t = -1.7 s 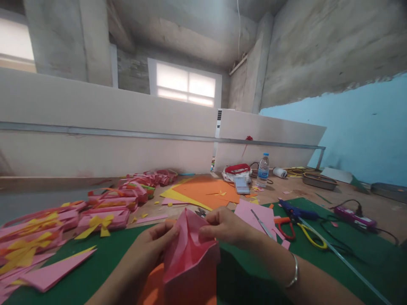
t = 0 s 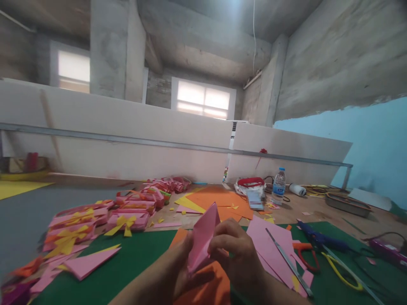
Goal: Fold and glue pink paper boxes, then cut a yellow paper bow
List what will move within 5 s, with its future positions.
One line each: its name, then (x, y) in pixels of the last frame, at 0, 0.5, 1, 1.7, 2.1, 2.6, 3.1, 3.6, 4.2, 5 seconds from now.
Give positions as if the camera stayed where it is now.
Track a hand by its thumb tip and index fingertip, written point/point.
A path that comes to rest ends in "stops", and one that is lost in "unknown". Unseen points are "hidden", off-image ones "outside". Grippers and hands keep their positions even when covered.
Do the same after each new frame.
pink folded paper box: (203, 236) (205, 236) (204, 230) (214, 223) (218, 223) (220, 220) (221, 221) (221, 224) stops
left hand: (198, 228)/(218, 235) (204, 234)/(218, 233) (201, 222)/(220, 233) (210, 240)/(217, 226) (216, 249)/(225, 241) (212, 247)/(220, 246) (213, 247)/(219, 249) (205, 249)/(204, 247) (210, 249)/(206, 257) (203, 249)/(202, 247)
right hand: (208, 247)/(209, 256) (208, 250)/(204, 261) (202, 257)/(199, 241) (209, 246)/(206, 240) (212, 240)/(212, 244) (213, 241)/(212, 241) (213, 241)/(215, 244) (206, 247)/(206, 248) (211, 242)/(213, 244) (212, 244)/(216, 243)

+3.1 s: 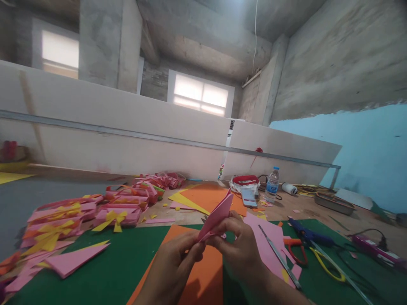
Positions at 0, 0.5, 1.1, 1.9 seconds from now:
left hand: (208, 242)/(214, 245) (200, 245)/(199, 243) (205, 244)/(201, 253) (198, 244)/(197, 243)
right hand: (209, 236)/(210, 240) (201, 243)/(201, 244) (207, 238)/(209, 240) (207, 239)/(211, 239)

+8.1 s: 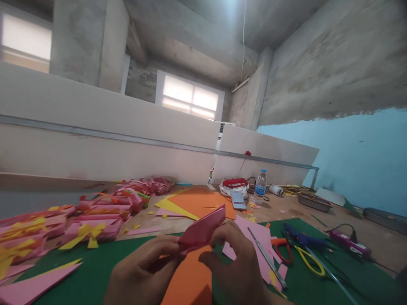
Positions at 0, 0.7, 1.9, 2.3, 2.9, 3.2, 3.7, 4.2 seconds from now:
pink folded paper box: (202, 230) (208, 237) (217, 248) (224, 247) (228, 244) (229, 246) (224, 244) (226, 246)
left hand: (186, 253)/(186, 255) (191, 258)/(190, 255) (209, 263)/(221, 254) (210, 267)/(219, 247) (213, 270)/(220, 244) (213, 269)/(221, 249) (211, 267)/(222, 259) (210, 273)/(220, 268)
right hand: (211, 257)/(213, 251) (211, 252)/(206, 257) (227, 265)/(209, 242) (220, 261)/(207, 242) (223, 268)/(206, 256) (229, 266)/(208, 260) (220, 268)/(205, 255) (224, 272)/(203, 266)

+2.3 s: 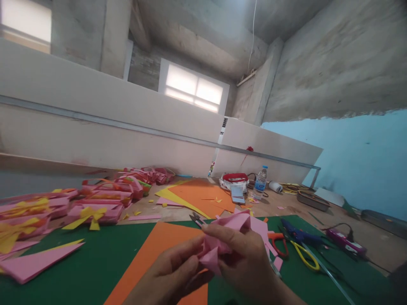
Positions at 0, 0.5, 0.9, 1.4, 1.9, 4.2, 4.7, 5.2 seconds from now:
pink folded paper box: (223, 236) (226, 234) (228, 235) (222, 234) (224, 235) (219, 256) (216, 251) (209, 254)
left hand: (207, 254)/(218, 236) (211, 257)/(218, 234) (211, 256)/(219, 238) (208, 254)/(219, 248) (207, 260)/(218, 256) (201, 253)/(221, 237) (198, 242)/(224, 244) (192, 236)/(220, 242)
right hand: (217, 250)/(205, 230) (220, 256)/(204, 244) (227, 254)/(206, 248) (217, 256)/(203, 243) (220, 260)/(201, 253) (222, 256)/(207, 242) (215, 249)/(202, 232) (207, 249)/(199, 230)

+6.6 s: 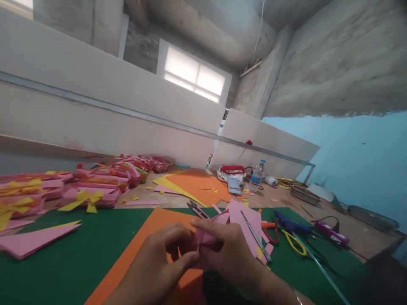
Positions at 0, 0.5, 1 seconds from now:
pink folded paper box: (209, 236) (200, 214) (190, 219)
left hand: (196, 253)/(194, 257) (187, 223)/(182, 225) (187, 225)/(186, 217)
right hand: (207, 247)/(191, 223) (237, 212)/(226, 199) (209, 221)/(203, 222)

